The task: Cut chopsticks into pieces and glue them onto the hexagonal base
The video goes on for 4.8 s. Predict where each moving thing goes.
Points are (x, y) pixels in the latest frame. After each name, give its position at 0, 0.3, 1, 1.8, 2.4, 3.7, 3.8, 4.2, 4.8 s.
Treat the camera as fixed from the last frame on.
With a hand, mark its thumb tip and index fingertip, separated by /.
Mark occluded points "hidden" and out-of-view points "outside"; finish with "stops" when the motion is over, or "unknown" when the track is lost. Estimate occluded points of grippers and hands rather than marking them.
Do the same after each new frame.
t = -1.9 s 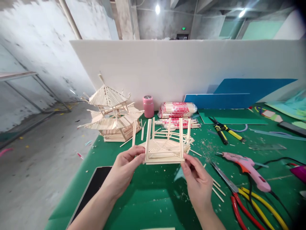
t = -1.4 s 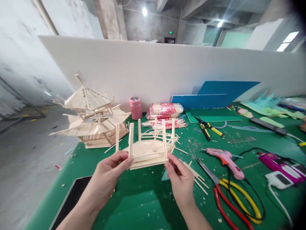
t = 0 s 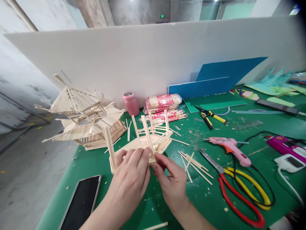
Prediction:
left hand: (148, 165)/(153, 153) (148, 167)/(153, 154) (148, 167)/(153, 156) (147, 167)/(153, 157) (145, 167)/(146, 149) (145, 167)/(151, 155) (145, 166)/(150, 154) (119, 175)/(117, 154) (134, 166)/(137, 157)
right hand: (154, 166)/(153, 156) (154, 166)/(152, 156) (154, 167)/(152, 157) (154, 168)/(152, 157) (154, 167)/(152, 156) (152, 168)/(150, 157) (153, 167)/(150, 157) (159, 161)/(159, 153) (160, 160)/(161, 151)

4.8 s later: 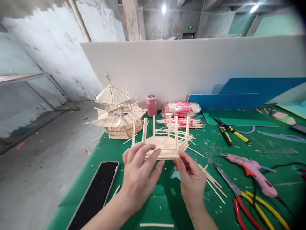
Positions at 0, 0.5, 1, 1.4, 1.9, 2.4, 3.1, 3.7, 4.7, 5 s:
left hand: (157, 159)/(161, 151) (166, 160)/(170, 149) (167, 160)/(171, 151) (167, 160)/(171, 152) (167, 160)/(171, 149) (147, 157)/(146, 146) (153, 151)/(152, 158) (152, 151)/(152, 153) (144, 151)/(146, 147) (146, 153)/(147, 150)
right hand: (178, 160)/(179, 153) (173, 162)/(173, 153) (173, 163)/(172, 153) (173, 163)/(172, 153) (173, 163)/(173, 153) (181, 160)/(181, 153) (183, 160)/(183, 153) (182, 160)/(181, 154) (176, 162)/(175, 156) (178, 165)/(177, 159)

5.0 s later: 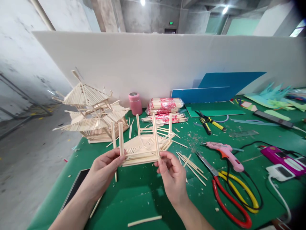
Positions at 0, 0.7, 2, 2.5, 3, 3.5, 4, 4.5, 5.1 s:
hexagonal chopstick base with posts: (142, 148) (149, 152) (149, 157) stops
short chopstick piece: (145, 220) (145, 220) (145, 220) (155, 224) (153, 201) (155, 181) (155, 179) (154, 180) (152, 178)
left hand: (127, 155)/(128, 151) (136, 168)/(140, 165) outside/(144, 225) outside (154, 205)/(155, 201) (151, 182)/(154, 182) (151, 180)/(153, 180) (150, 179)/(153, 183) (151, 180)/(153, 185)
right hand: (160, 161)/(159, 155) (169, 169)/(167, 164) (186, 199)/(182, 190) outside/(153, 222) (164, 207)/(157, 203) (181, 185)/(177, 179) (177, 187)/(173, 179) (170, 196)/(162, 184) (158, 195)/(153, 177)

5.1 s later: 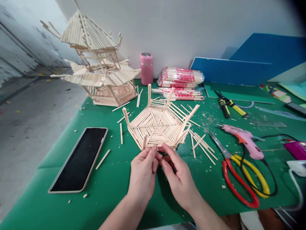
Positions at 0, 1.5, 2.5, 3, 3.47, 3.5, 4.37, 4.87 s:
short chopstick piece: (159, 146) (159, 146) (165, 167) (169, 179) (167, 182) (167, 181) (167, 174) (168, 174)
scissors with red and yellow handles: (228, 156) (228, 156) (228, 156) (228, 156) (228, 156) (228, 156) (213, 174) (199, 191)
left hand: (159, 147)/(161, 152) (158, 146)/(160, 152) (170, 201)/(177, 185) (170, 183)/(177, 181) (169, 187)/(174, 191) (169, 186)/(174, 190) (171, 175)/(177, 179) (171, 177)/(176, 188)
right hand: (164, 162)/(161, 144) (164, 162)/(161, 145) (179, 199)/(174, 202) (245, 170)/(243, 162) (254, 163)/(256, 167) (256, 164)/(258, 166) unknown

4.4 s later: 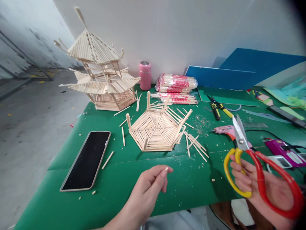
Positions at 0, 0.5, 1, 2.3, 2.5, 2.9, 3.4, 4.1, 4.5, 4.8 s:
short chopstick piece: (166, 169) (167, 169) (167, 170) (168, 177) (168, 178) (170, 183) (169, 185) (169, 184) (170, 187) (170, 187)
scissors with red and yellow handles: (204, 169) (192, 183) (189, 184) (188, 194) (188, 195) (189, 198) (188, 199) (189, 197) (188, 198) (189, 201)
left hand: (169, 170)/(174, 173) (169, 171)/(173, 180) (166, 174)/(171, 185) (166, 182)/(170, 195) (166, 184)/(170, 196) (166, 190)/(171, 200) (165, 192)/(172, 204) (165, 188)/(173, 199) (163, 193)/(173, 196) (163, 195)/(173, 196)

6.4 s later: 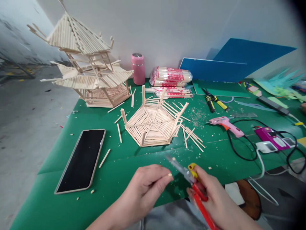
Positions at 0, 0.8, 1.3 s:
scissors with red and yellow handles: (189, 176) (186, 182) (186, 182)
left hand: (173, 179)/(176, 193) (164, 172)/(169, 179) (166, 172)/(167, 186)
right hand: (193, 192)/(190, 185) (187, 196)/(187, 174) (191, 199)/(186, 187)

